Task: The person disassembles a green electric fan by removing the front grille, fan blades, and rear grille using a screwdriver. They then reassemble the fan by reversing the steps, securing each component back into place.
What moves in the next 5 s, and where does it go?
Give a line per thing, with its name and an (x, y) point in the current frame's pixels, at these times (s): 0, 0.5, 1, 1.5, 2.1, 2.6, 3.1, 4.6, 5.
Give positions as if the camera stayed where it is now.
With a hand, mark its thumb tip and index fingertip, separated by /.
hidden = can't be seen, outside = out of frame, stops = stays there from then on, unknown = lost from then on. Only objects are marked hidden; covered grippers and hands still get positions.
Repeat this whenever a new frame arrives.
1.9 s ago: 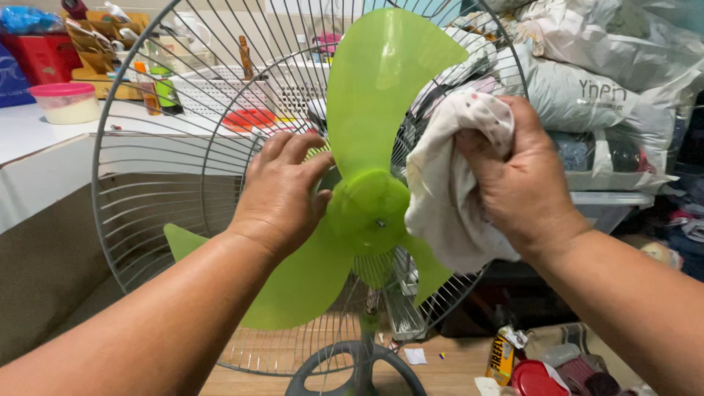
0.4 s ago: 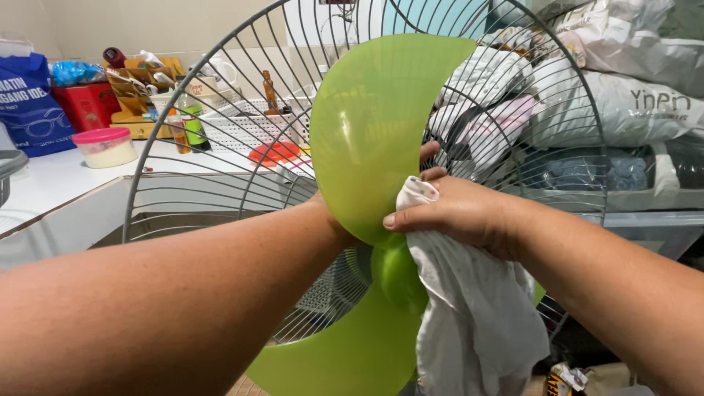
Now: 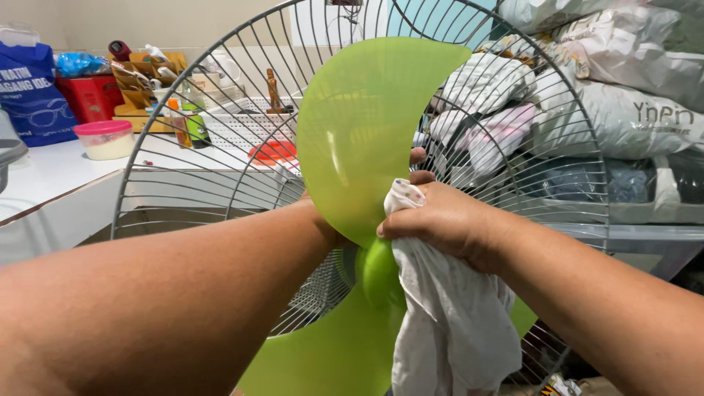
green three-blade fan propeller: (380, 270) (386, 283) (401, 276) (431, 302) (420, 299) (418, 304) (420, 303) (424, 304) (420, 298)
standing fan with rear wire grille: (352, 253) (359, 262) (380, 248) (396, 280) (395, 260) stops
white dotted cloth: (451, 308) (457, 322) (462, 339) (522, 391) outside outside outside outside (471, 395)
left hand: (362, 135)/(399, 132) (386, 145)/(434, 159) (427, 215)/(443, 188) (428, 218)/(426, 182) (431, 337)/(371, 245) (428, 341)/(371, 250) (428, 338)/(377, 263) (428, 340)/(383, 249) (425, 332)/(384, 246)
right hand: (382, 226)/(383, 216) (388, 246)/(381, 235) (421, 232)/(414, 232) (511, 286)/(504, 263) (461, 337)/(466, 307) (474, 367)/(473, 309) (476, 377)/(468, 304) (499, 363)/(476, 299) (460, 313)/(466, 259)

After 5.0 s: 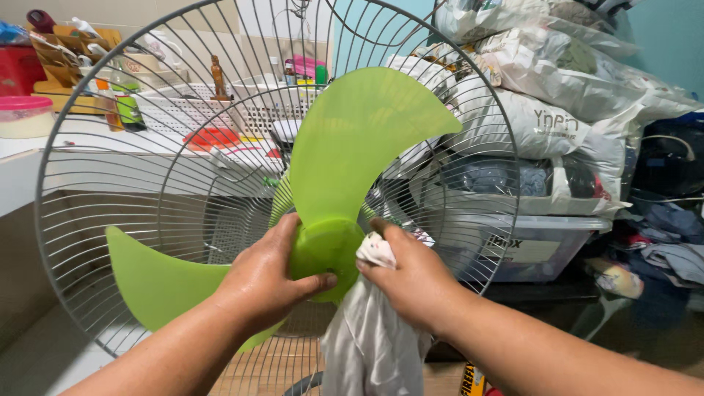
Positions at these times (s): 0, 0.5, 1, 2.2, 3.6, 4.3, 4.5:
green three-blade fan propeller: (330, 253) (334, 256) (329, 252) (353, 251) (348, 262) stops
standing fan with rear wire grille: (282, 204) (282, 204) (282, 204) (282, 204) (246, 245) (255, 205) (247, 194)
white dotted cloth: (371, 330) (376, 335) (371, 339) (411, 337) (92, 358) (186, 370) (196, 354)
left hand: (332, 280)/(302, 212) (330, 291)/(305, 213) (332, 287)/(302, 223) (360, 281)/(331, 213) (128, 283)/(143, 267) (103, 85)/(130, 129) (58, 61)/(124, 92)
right hand: (364, 265)/(374, 224) (357, 279)/(362, 252) (334, 285)/(362, 228) (382, 271)/(392, 226) (69, 232)/(126, 209) (132, 265)/(189, 224) (147, 220)/(204, 197)

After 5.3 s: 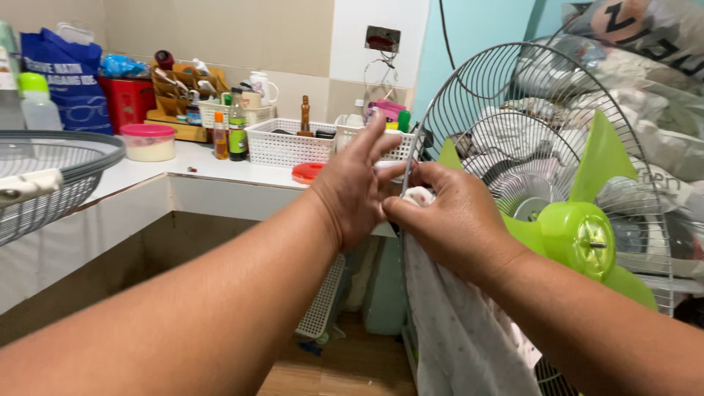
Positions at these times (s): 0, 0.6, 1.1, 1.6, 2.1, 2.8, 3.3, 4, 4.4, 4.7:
standing fan with rear wire grille: (530, 209) (527, 212) (536, 223) (513, 237) (513, 237) hidden hidden hidden hidden hidden
white dotted cloth: (456, 319) (439, 343) (493, 351) (450, 368) outside hidden hidden hidden hidden hidden
left hand: (376, 112)/(402, 137) (374, 240)/(384, 247) (393, 243)/(352, 241) (386, 283)/(340, 251) (257, 298)/(262, 290) unknown
right hand: (390, 205)/(394, 191) (459, 218)/(497, 205) (497, 242)/(541, 207) (476, 245)/(521, 231) (250, 264)/(289, 198) unknown

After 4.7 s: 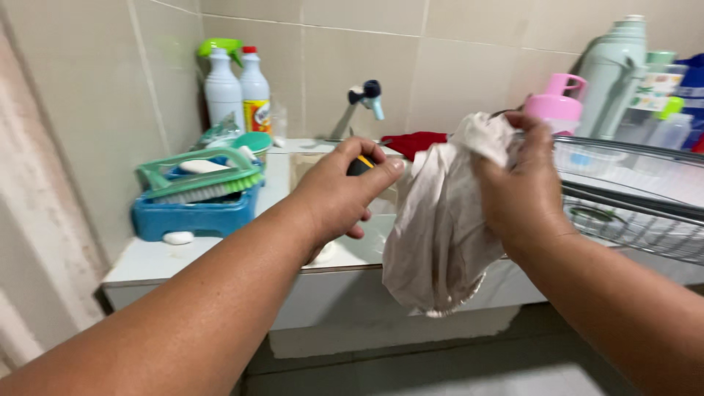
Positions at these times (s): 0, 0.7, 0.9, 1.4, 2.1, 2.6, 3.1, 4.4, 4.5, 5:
white dotted cloth: (442, 220) (413, 276) (413, 276) (413, 276) (413, 276) (413, 276) (413, 276) (406, 275) (405, 275) (387, 268)
black and yellow screwdriver: (359, 166) (233, 204) (259, 227) (289, 264) (307, 246) (284, 250) (293, 218) (289, 232) stops
small white fan blade cap: (323, 254) (296, 238) (354, 213) (440, 178) (435, 216) (428, 219) (431, 217) (412, 195) stops
left hand: (401, 170)/(384, 172) (296, 253)/(282, 221) (307, 293)/(300, 256) (311, 320)/(310, 251) (321, 278)/(311, 240) (313, 266)/(295, 245) (371, 269)/(355, 237) (393, 257)/(384, 239) (390, 259)/(379, 242) (362, 206)/(366, 210)
right hand: (476, 164)/(502, 130) (300, 277)/(281, 242) (344, 223)/(351, 203) (425, 179)/(435, 173) (422, 220)/(429, 209) (416, 224)/(422, 216) (418, 228)/(422, 213) (401, 203)/(405, 190) stops

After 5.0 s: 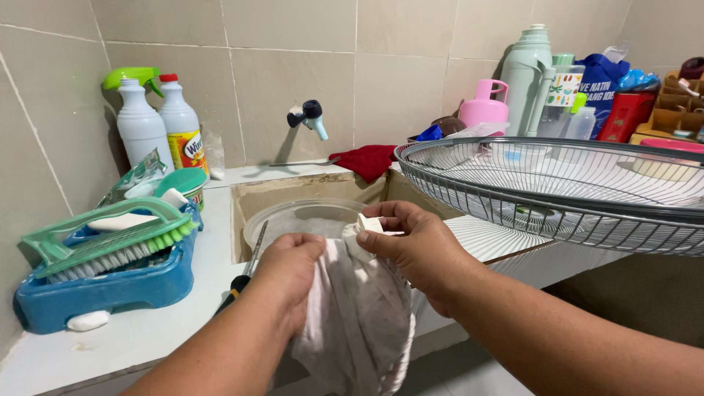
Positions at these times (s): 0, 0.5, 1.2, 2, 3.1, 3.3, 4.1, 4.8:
white dotted cloth: (354, 308) (335, 317) (356, 319) (355, 291) (307, 262) (300, 289) (300, 289) hidden
small white fan blade cap: (371, 225) (362, 258) (363, 222) (400, 254) (398, 255) (398, 255) (398, 255) hidden
left hand: (319, 240)/(323, 243) (326, 261)/(301, 247) (349, 281)/(333, 233) (369, 299)/(379, 252) (390, 283)/(379, 256) (412, 324)/(400, 286) outside unknown
right hand: (358, 236)/(362, 217) (352, 280)/(353, 250) (354, 236)/(366, 208) (394, 270)/(398, 238) (410, 284)/(424, 250) (440, 302)/(444, 257) outside unknown

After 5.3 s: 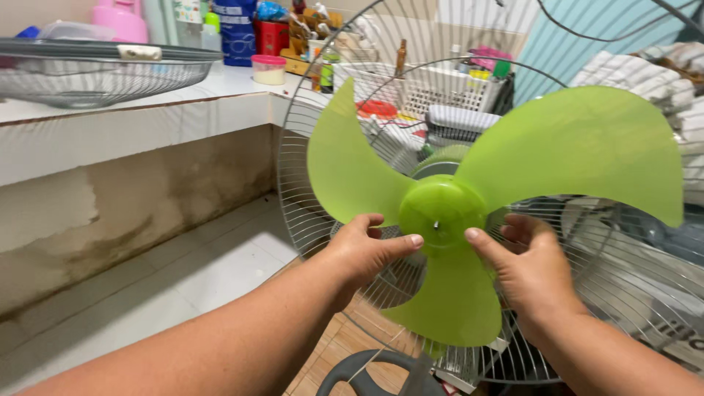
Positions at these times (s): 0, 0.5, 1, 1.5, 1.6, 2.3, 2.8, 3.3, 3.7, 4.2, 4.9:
green three-blade fan propeller: (441, 213) (440, 204) (445, 202) (446, 205) (445, 204) (439, 205) (436, 204) (436, 205) (435, 206) (441, 215) (480, 235)
left hand: (416, 241)/(378, 222) (425, 222)/(394, 226) (430, 223)/(419, 221) (429, 223)/(418, 222) (427, 222)/(416, 221) (422, 220)/(418, 223) (430, 225)/(424, 225) (436, 224)/(424, 232) (432, 227)/(417, 231) (432, 228)/(420, 228) (469, 252)/(424, 233)
right hand: (472, 232)/(507, 220) (442, 229)/(471, 204) (448, 227)/(462, 207) (455, 225)/(465, 211) (456, 224)/(466, 210) (454, 223)/(464, 210) (456, 225)/(462, 213) (457, 226)/(463, 213) (460, 228)/(465, 214) (462, 229)/(459, 213) (479, 230)/(457, 220)

